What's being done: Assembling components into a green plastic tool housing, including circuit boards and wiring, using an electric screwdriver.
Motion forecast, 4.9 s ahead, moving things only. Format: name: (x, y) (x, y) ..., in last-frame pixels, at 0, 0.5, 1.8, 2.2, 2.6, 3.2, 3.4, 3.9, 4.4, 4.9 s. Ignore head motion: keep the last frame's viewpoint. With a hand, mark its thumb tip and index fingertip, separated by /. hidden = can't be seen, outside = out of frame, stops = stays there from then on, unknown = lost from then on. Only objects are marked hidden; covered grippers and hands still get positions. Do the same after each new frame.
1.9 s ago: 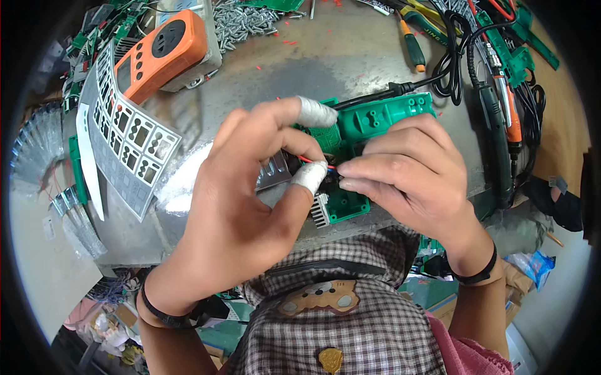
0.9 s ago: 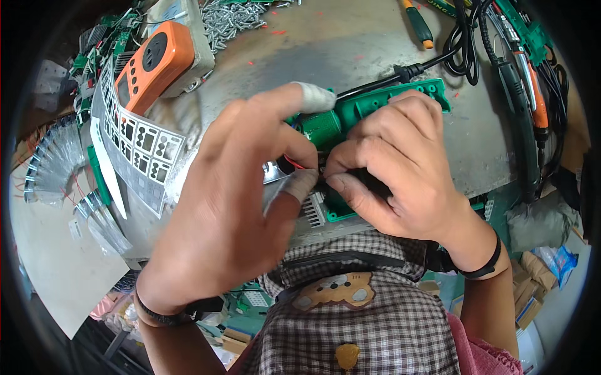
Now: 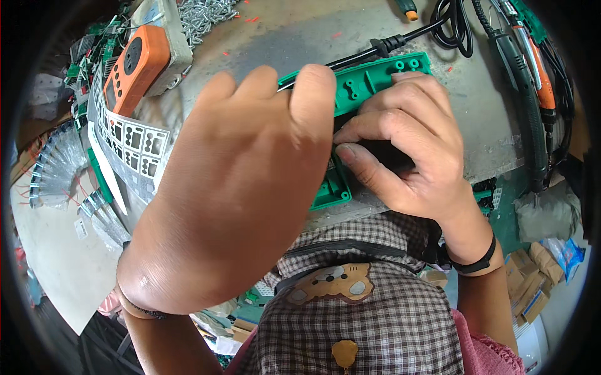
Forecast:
green tool housing with circuit board and wrapped metal blade: (338, 117) (302, 140) (293, 183) (258, 140) (258, 140) (258, 122) (260, 128) (247, 137) (255, 143) (257, 149)
dark electric screwdriver: (526, 98) (521, 85) outside hidden (552, 81) (514, 80) stops
black power cord: (449, 23) (449, 23) (449, 23) (449, 23) outside outside stops
left hand: (275, 159)/(325, 82) (256, 170)/(298, 98) (299, 159)/(300, 82) (268, 174)/(213, 88) (215, 121)/(181, 43) (251, 149)/(254, 73) (243, 176)/(243, 102) (275, 239)/(250, 178) (310, 237)/(301, 184) (292, 225)/(294, 180)
right hand: (351, 151)/(354, 133) (511, 98)/(527, 79) unknown

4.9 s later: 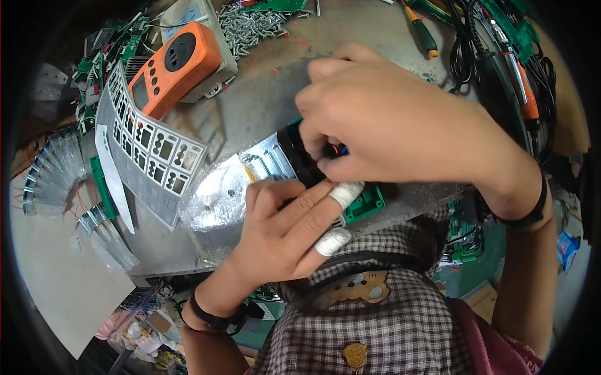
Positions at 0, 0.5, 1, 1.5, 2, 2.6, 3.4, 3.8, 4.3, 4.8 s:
green tool housing with circuit board and wrapped metal blade: (319, 161) (336, 149) (345, 147) (340, 160) (347, 164) (356, 156) (343, 182) (299, 135) (343, 141) (325, 155)
green L-shaped housing cover: hidden hidden hidden hidden hidden (542, 121) (377, 154) (385, 139) (394, 122) (357, 143)
green L-shaped housing cover: (521, 36) (521, 36) (521, 36) (521, 36) (521, 36) (521, 36) (521, 36) (521, 36) (408, 25) (477, 18)
black power cord: (463, 56) (463, 56) (474, 25) (462, 11) stops
left hand: (333, 236)/(339, 193) (305, 200)/(247, 122) (325, 160)/(365, 112) (323, 161)/(348, 138) (329, 168)/(355, 145) (342, 152)/(373, 123) (330, 230)/(361, 165) (412, 155)/(389, 69) (388, 187)/(384, 104) (266, 47)/(271, 17)
right hand: (329, 153)/(334, 143) (438, 108)/(420, 63) (449, 103)/(445, 91) (506, 32)/(499, 15) unknown

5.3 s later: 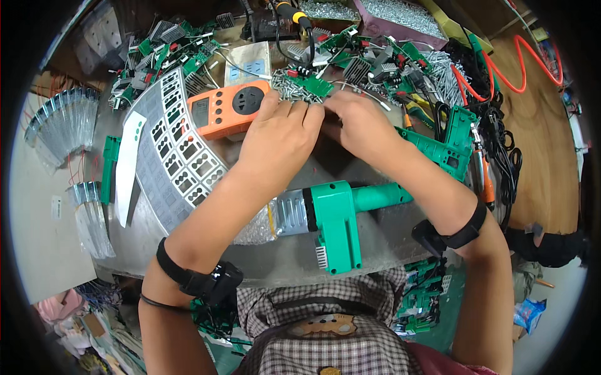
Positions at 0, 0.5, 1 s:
small bunch of silver screws: hidden (415, 163) (364, 181)
left hand: (297, 131)/(308, 115) (257, 191)/(273, 166) (281, 203)/(304, 177)
right hand: (329, 125)/(327, 116) (399, 168)/(391, 161) (347, 189)/(335, 176)

